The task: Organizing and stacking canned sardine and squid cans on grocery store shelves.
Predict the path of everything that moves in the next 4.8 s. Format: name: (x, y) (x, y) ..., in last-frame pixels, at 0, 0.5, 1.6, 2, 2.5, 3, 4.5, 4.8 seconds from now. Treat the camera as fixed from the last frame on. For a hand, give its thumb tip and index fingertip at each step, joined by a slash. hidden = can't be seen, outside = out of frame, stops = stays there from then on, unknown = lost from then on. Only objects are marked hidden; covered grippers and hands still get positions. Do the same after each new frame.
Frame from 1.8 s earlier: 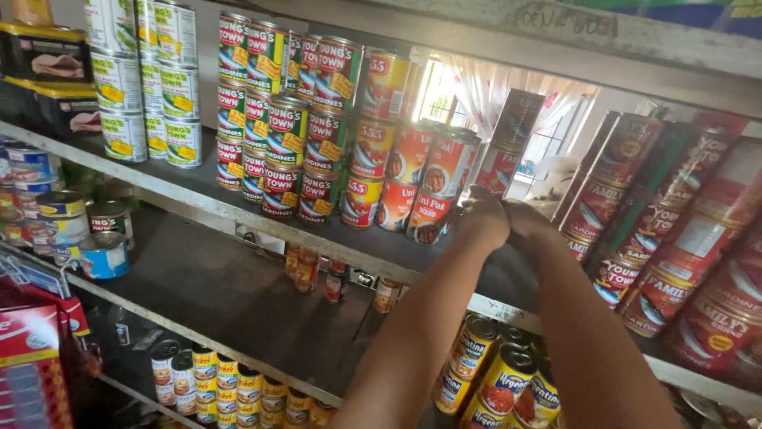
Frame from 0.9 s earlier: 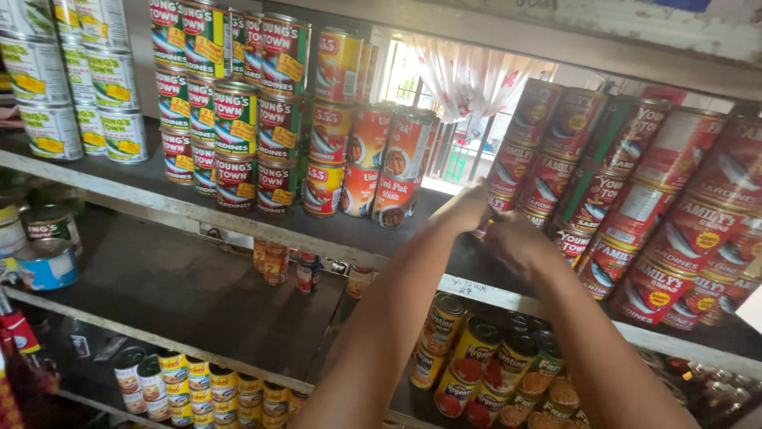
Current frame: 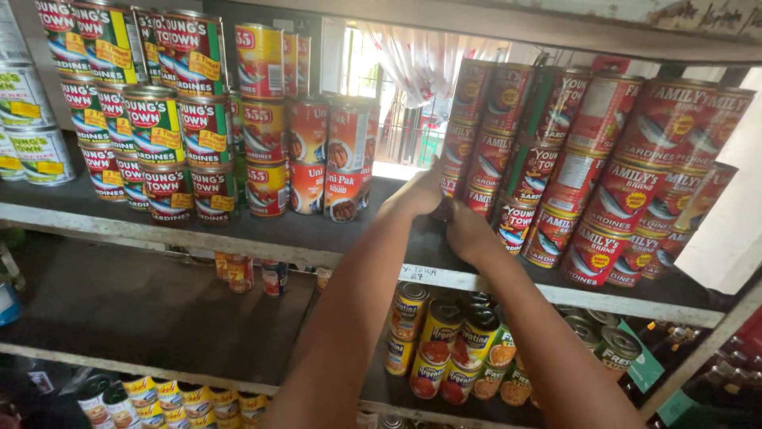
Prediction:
stack of two Uni Pak squid cans: (349, 158) (341, 142) (353, 164) (390, 168) (413, 163) (423, 154) (418, 157) (418, 157)
left hand: (435, 188)/(433, 152) (357, 161)/(353, 132) (340, 211)/(333, 174) (352, 212)/(349, 184) (395, 180)/(391, 182) (412, 171)/(410, 176) (360, 183)/(353, 166) (362, 187)/(354, 173)
right hand: (455, 221)/(444, 202) (438, 223)/(440, 199) (351, 205)/(363, 204) (388, 205)/(397, 199) (403, 201)/(418, 192) (420, 188)/(425, 183) (378, 174)/(386, 171) (378, 188)/(384, 185)

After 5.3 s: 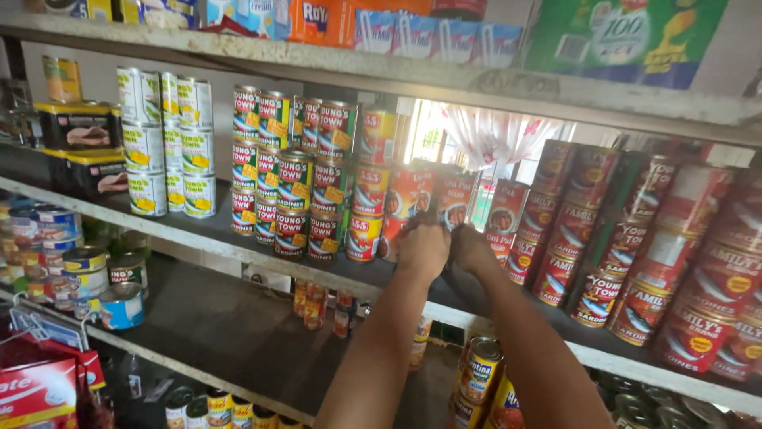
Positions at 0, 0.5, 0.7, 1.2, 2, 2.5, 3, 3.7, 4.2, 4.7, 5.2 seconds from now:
stack of two Uni Pak squid cans: (451, 211) (462, 222) (465, 224) (506, 228) (538, 234) stops
orange Uni Pak squid can: (411, 192) (411, 192) (411, 192) (411, 192) (411, 192) (411, 192) (415, 193) (419, 190) (467, 199) (508, 217) (550, 229)
orange Uni Pak squid can: (394, 238) (394, 238) (394, 238) (394, 238) (394, 238) (394, 238) (406, 237) (410, 233) (454, 255) (491, 276) (528, 286)
left hand: (448, 229)/(435, 232) (463, 233)/(439, 220) (464, 236)/(443, 230) (500, 242)/(474, 232) (523, 246)/(499, 218) (499, 229)/(479, 218) (413, 224)/(398, 197) (413, 235)/(395, 208) (469, 223)/(447, 215) (502, 244)/(481, 245) (544, 259)/(519, 255)
right hand: (453, 239)/(457, 240) (453, 259)/(459, 253) (454, 261)/(461, 254) (486, 264)/(499, 261) (516, 262)/(541, 247) (504, 253)/(530, 238) (421, 236)/(422, 228) (409, 217)/(430, 226) (459, 228)/(477, 241) (502, 258)/(521, 261) (537, 282)/(550, 271)

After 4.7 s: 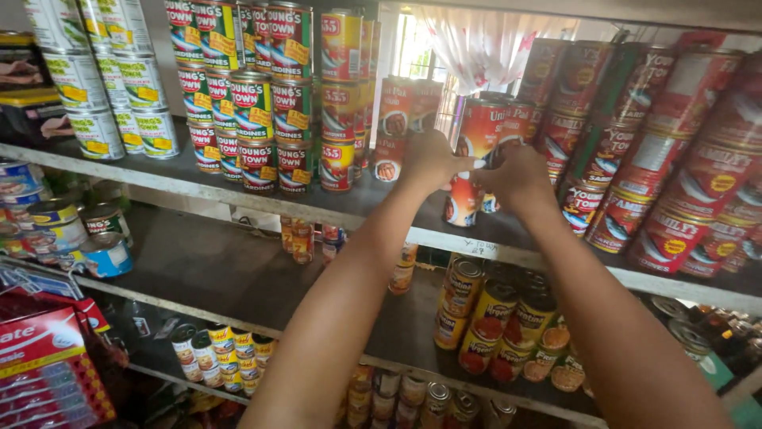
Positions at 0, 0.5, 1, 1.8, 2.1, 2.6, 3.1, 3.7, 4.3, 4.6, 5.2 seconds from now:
orange Uni Pak squid can: (480, 131) (522, 141) (524, 140) (521, 137) (524, 135) (451, 166) (479, 197) (479, 197) (480, 196) (480, 194) (511, 203)
orange Uni Pak squid can: (466, 197) (502, 204) (503, 203) (504, 202) (505, 201) (500, 202) (531, 130) (501, 138) (500, 136) (502, 133) (532, 144)
left hand: (474, 162)/(454, 165) (518, 174)/(492, 173) (521, 170)/(497, 169) (522, 172)/(492, 173) (534, 169)/(500, 166) (460, 184)/(446, 179) (472, 219)/(455, 199) (473, 221)/(458, 200) (474, 221)/(459, 197) (475, 219)/(462, 200) (503, 205)/(485, 189)
right hand: (474, 177)/(494, 178) (509, 198)/(524, 186) (511, 204)/(539, 169) (519, 196)/(535, 170) (516, 199)/(531, 172) (494, 218)/(513, 191) (509, 146)/(526, 128) (482, 157)/(498, 141) (474, 173)/(486, 160) (475, 174)/(489, 169) (504, 174)/(528, 162)

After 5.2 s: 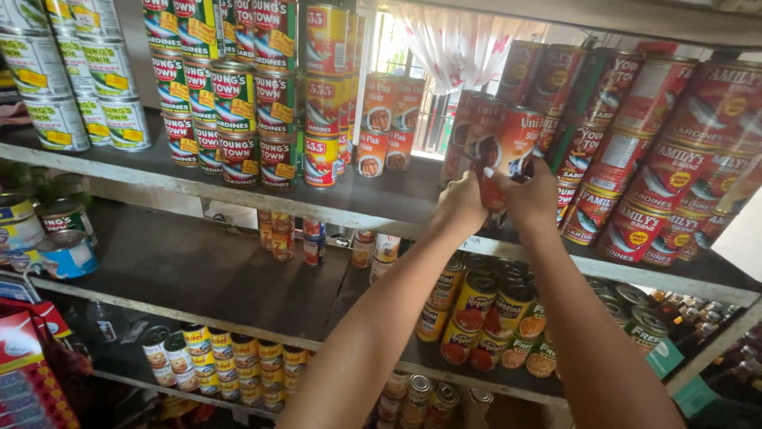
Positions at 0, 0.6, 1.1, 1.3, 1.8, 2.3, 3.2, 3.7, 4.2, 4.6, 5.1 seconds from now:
stack of two Uni Pak squid cans: (375, 124) (375, 124) (375, 124) (375, 124) (375, 124) (375, 124) (375, 124) (368, 117) (372, 116) (406, 134) (460, 157)
left hand: (490, 201)/(472, 185) (492, 206)/(471, 173) (507, 195)/(495, 161) (508, 196)/(489, 160) (511, 200)/(487, 158) (501, 198)/(486, 185) (465, 168)/(458, 161) (378, 145)/(364, 126) (385, 147)/(365, 130) (408, 160)/(403, 159) (462, 182)/(446, 181)
right hand: (491, 170)/(514, 159) (510, 182)/(537, 171) (519, 179)/(534, 176) (518, 178)/(532, 175) (528, 179)/(535, 170) (530, 178)/(531, 186) (526, 166)/(521, 173) (388, 137)/(379, 135) (382, 141)/(373, 137) (427, 156)/(419, 158) (479, 181)/(467, 183)

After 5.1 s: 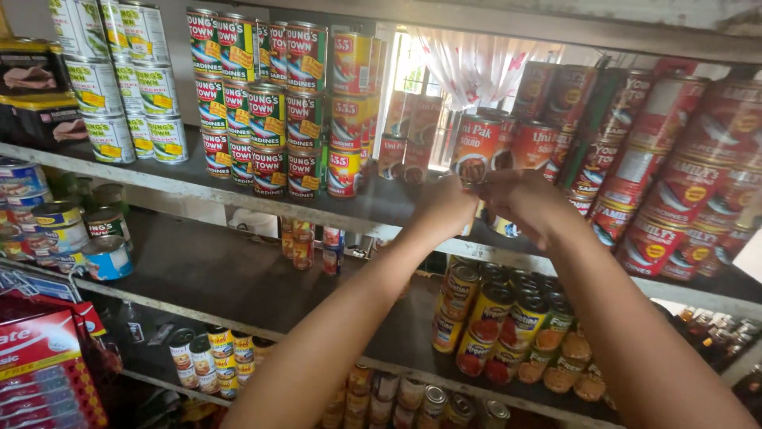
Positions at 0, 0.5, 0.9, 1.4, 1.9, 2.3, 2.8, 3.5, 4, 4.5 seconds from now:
stack of two Uni Pak squid cans: (472, 170) (541, 184) (577, 192) (576, 191) (574, 189) (570, 187) (568, 188) (553, 180) stops
left hand: (474, 194)/(459, 193) (538, 212)/(532, 195) (584, 223)/(575, 195) (574, 239)/(551, 197) (570, 240)/(555, 197) (571, 240)/(541, 191) (561, 237)/(536, 191) (412, 146)/(418, 137) (400, 136)/(406, 125) (402, 132)/(397, 109)
right hand: (490, 193)/(479, 195) (550, 214)/(534, 206) (596, 223)/(577, 212) (581, 234)/(576, 205) (573, 226)/(571, 195) (578, 228)/(588, 196) (572, 231)/(574, 203) (456, 171)/(448, 155) (417, 147)/(428, 151) (419, 142)/(425, 134)

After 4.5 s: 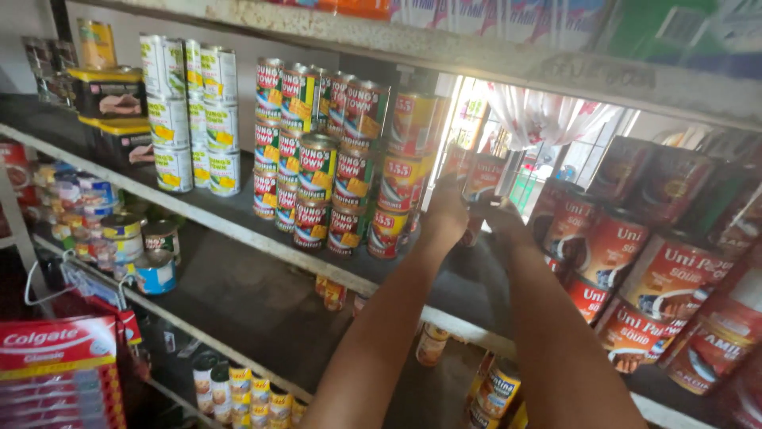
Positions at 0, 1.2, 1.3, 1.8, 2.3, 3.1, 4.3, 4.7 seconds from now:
stack of two Uni Pak squid cans: (479, 194) (474, 199) (474, 202) (482, 203) (481, 206) (477, 211) (750, 368) (736, 372)
left hand: (455, 200)/(453, 174) (445, 187)/(429, 163) (447, 188)/(431, 165) (447, 188)/(432, 159) (440, 191)/(433, 154) (449, 188)/(440, 157) (669, 337)/(659, 298) (658, 352)/(649, 305)
right hand: (472, 208)/(480, 198) (463, 215)/(472, 210) (463, 216)/(473, 214) (466, 212)/(476, 219) (462, 215)/(480, 223) (466, 224)/(480, 228) (719, 347)/(741, 345) (698, 348)/(719, 350)

